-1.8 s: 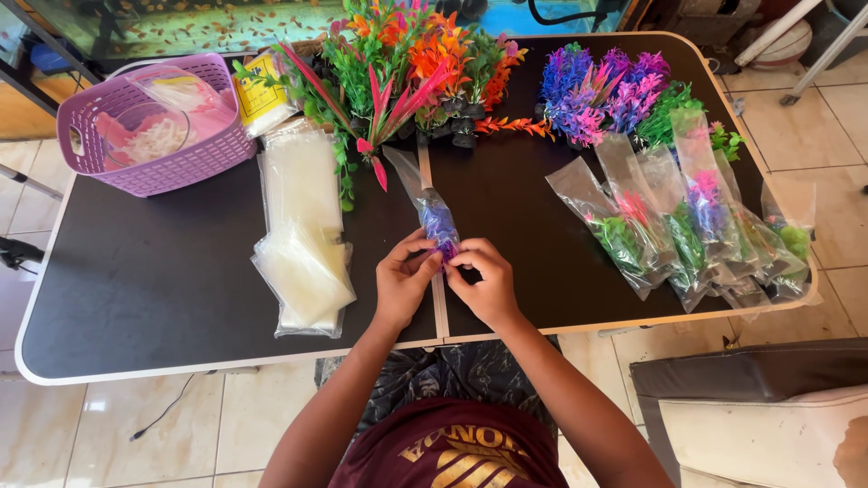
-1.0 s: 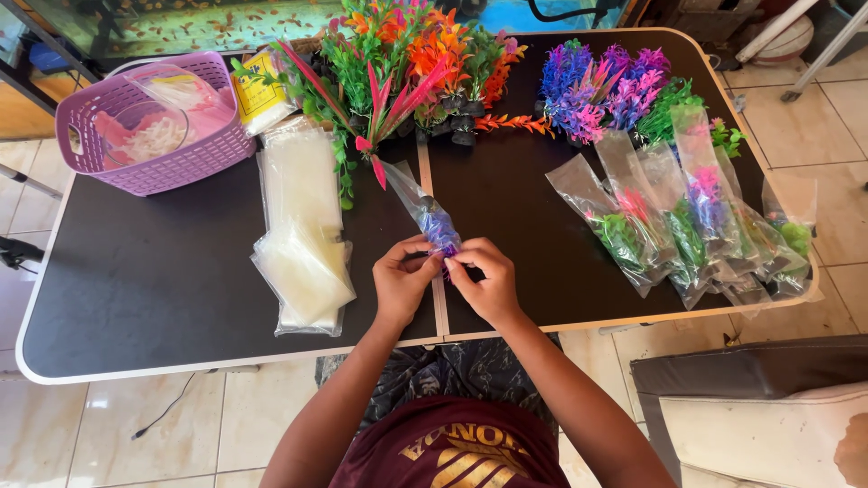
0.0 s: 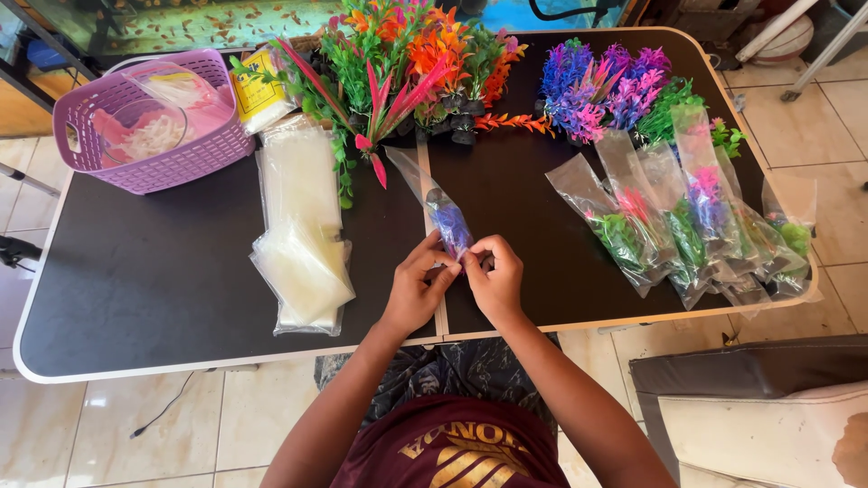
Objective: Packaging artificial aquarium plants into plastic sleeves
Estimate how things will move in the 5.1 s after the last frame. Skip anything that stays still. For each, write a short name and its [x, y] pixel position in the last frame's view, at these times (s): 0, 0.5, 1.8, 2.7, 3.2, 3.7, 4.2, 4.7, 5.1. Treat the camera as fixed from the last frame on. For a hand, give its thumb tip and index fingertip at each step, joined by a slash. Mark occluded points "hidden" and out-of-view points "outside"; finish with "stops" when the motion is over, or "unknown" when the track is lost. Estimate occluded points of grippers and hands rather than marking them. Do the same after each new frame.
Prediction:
blue and pink artificial plant: [452, 226] [443, 224] [449, 227] [450, 226] [435, 228] [414, 230] [407, 228] [410, 232] [401, 254]
clear plastic sleeve: [434, 205] [434, 205] [435, 213] [436, 213] [428, 221] [401, 223] [395, 222] [399, 225] [389, 237]
left hand: [458, 268]/[457, 265] [441, 256]/[442, 255] [459, 275]/[458, 272] [469, 281]/[466, 277] [423, 239]/[416, 224] [422, 242]/[413, 223] [416, 241]/[407, 227] [421, 244]/[408, 225] [385, 228]/[404, 220]
right hand: [467, 249]/[473, 250] [456, 253]/[464, 242] [471, 251]/[473, 249] [468, 247]/[475, 236] [457, 250]/[450, 245] [467, 256]/[457, 245] [452, 258]/[455, 238] [465, 254]/[462, 237] [427, 281]/[431, 263]

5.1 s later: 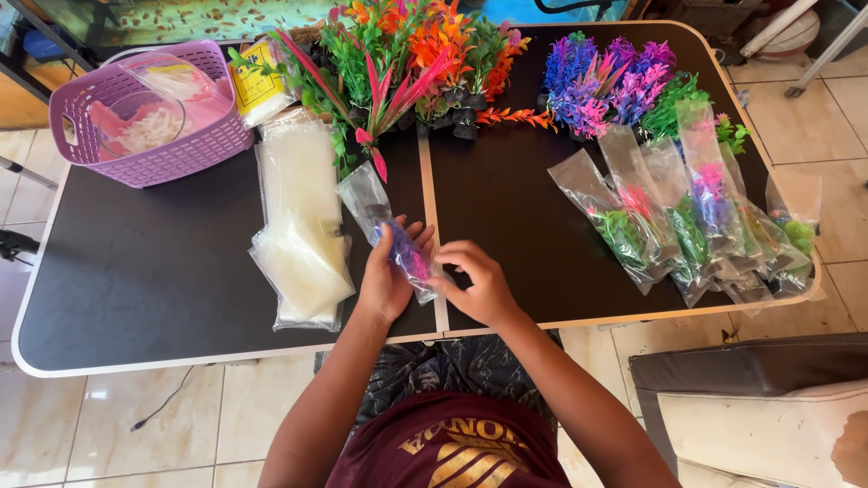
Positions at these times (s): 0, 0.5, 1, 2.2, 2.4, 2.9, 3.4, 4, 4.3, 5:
blue and pink artificial plant: [401, 251] [409, 248] [413, 240] [420, 237] [423, 235] [415, 244] [425, 237] [399, 241] [407, 236] [414, 233]
clear plastic sleeve: [389, 233] [396, 233] [406, 231] [422, 241] [424, 242] [415, 247] [427, 245] [414, 245] [427, 236] [435, 231]
left hand: [385, 224]/[404, 216] [415, 235]/[410, 225] [439, 255]/[415, 230] [448, 261]/[428, 230] [444, 261]/[428, 226] [407, 230]/[413, 221] [437, 249]/[433, 230] [360, 228]/[375, 212] [367, 228]/[377, 214] [369, 225]/[378, 210]
right hand: [427, 278]/[432, 259] [427, 278]/[426, 253] [430, 270]/[436, 262] [437, 261]/[446, 269] [438, 268]/[452, 275] [429, 275]/[427, 259] [434, 274]/[442, 268] [483, 239]/[484, 232] [522, 231]/[522, 234] [512, 231]/[498, 242]

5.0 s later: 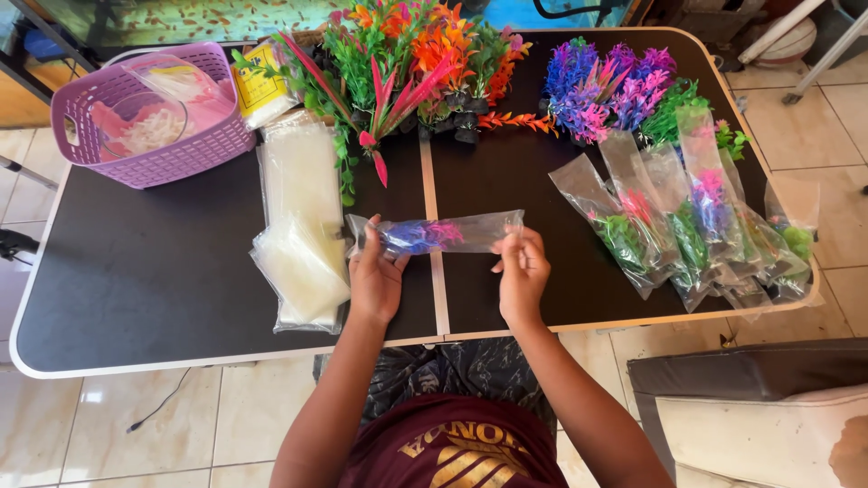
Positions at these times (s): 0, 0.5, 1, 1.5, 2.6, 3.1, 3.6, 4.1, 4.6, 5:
blue and pink artificial plant: [414, 236] [416, 237] [420, 241] [431, 241] hidden [445, 237] [445, 238] [444, 239] [437, 239] [424, 237]
clear plastic sleeve: [435, 235] [436, 236] [438, 239] [448, 240] [470, 232] [451, 235] [450, 237] [449, 236] [452, 231] [429, 217]
left hand: [368, 227]/[378, 213] [370, 229]/[374, 228] [375, 230]/[378, 228] [388, 231]/[370, 225] [448, 255]/[439, 228] [444, 258]/[437, 225] [448, 260]/[435, 223] [449, 257]/[435, 224] [441, 252]/[426, 222] [414, 256]/[408, 223]
right hand: [513, 235]/[498, 246] [527, 236]/[505, 240] [529, 234]/[520, 225] [538, 232]/[531, 225] [434, 268]/[438, 231] [440, 256]/[458, 214] [449, 241]/[477, 215] [462, 229]/[499, 215] [503, 226]/[536, 209] [442, 274]/[458, 219]

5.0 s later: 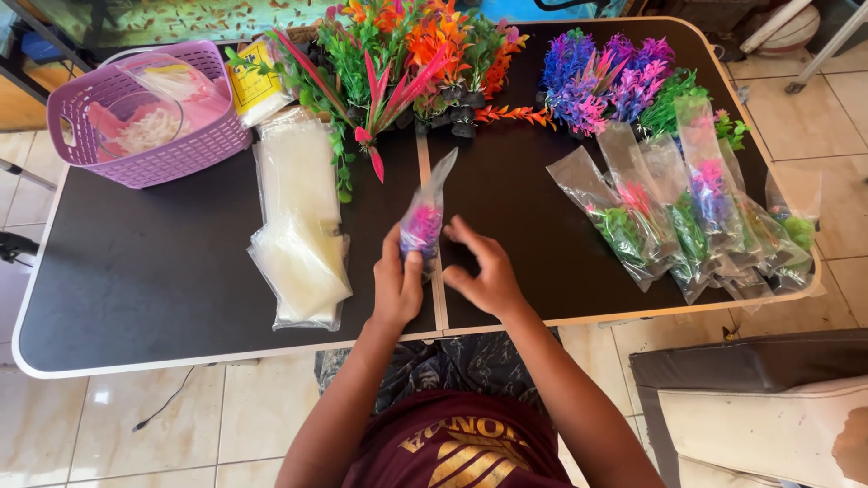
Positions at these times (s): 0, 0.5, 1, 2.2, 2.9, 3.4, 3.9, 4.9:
blue and pink artificial plant: [420, 236] [425, 234] [426, 246] [517, 227] [668, 197] stops
clear plastic sleeve: [425, 216] [406, 209] [402, 228] [499, 205] [655, 177] stops
left hand: [411, 255]/[405, 223] [411, 247]/[409, 227] [382, 232]/[384, 238] [425, 250]/[416, 236] [432, 254]/[423, 242] [436, 255]/[429, 243] [421, 270]/[420, 264] [323, 302]/[330, 310]
right hand: [439, 273]/[454, 217] [439, 264]/[440, 229] [433, 278]/[444, 228] [518, 260]/[542, 235] [611, 218]/[683, 190] [452, 261]/[456, 243] [461, 259]/[462, 244] [464, 258]/[462, 246]

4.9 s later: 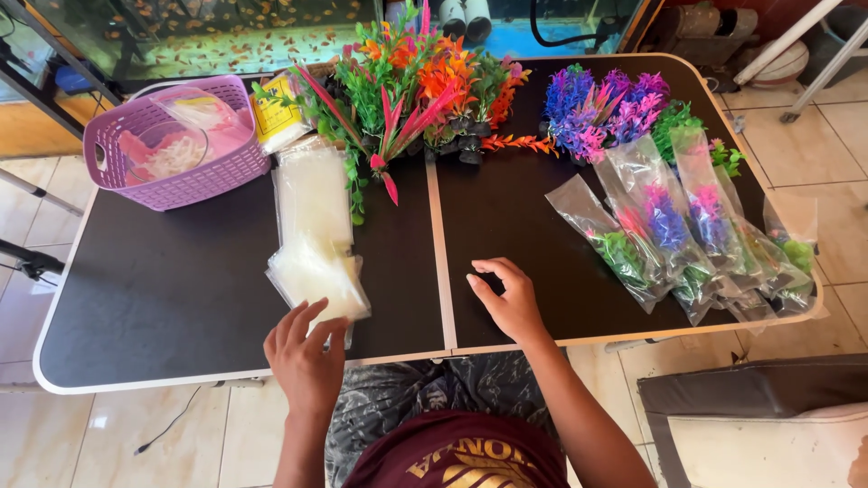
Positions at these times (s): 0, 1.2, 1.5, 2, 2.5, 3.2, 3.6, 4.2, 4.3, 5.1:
clear plastic sleeve: hidden [439, 267] [445, 269] [427, 261] [434, 234] [446, 224] [443, 221] [439, 228] stops
left hand: [337, 318]/[344, 325] [403, 261]/[398, 262] [415, 250]/[397, 248] [437, 260]/[418, 235] [473, 299]/[457, 279] [455, 286]/[456, 284] [450, 276]/[450, 279] [441, 273]/[441, 275] [443, 273]/[444, 275] [446, 278]/[445, 280]
right hand: [473, 277]/[471, 265] [468, 296]/[471, 271] [463, 303]/[473, 256] [475, 283]/[475, 264] [470, 280]/[466, 261] [469, 279]/[468, 262] [464, 283]/[462, 275] [458, 288]/[458, 288] [461, 288]/[464, 293] [468, 396]/[465, 390]

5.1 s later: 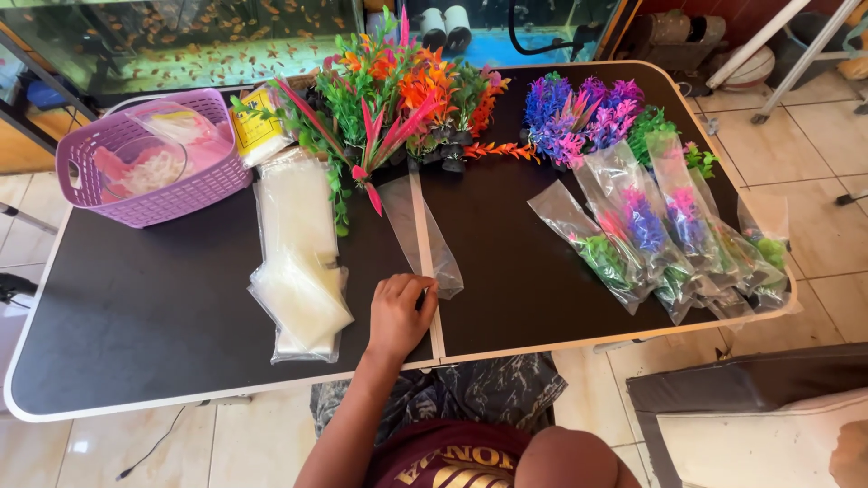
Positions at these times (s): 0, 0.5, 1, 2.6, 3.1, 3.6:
right hand: [459, 403]/[456, 397] [498, 411]/[493, 404] [514, 448]/[510, 441] unknown

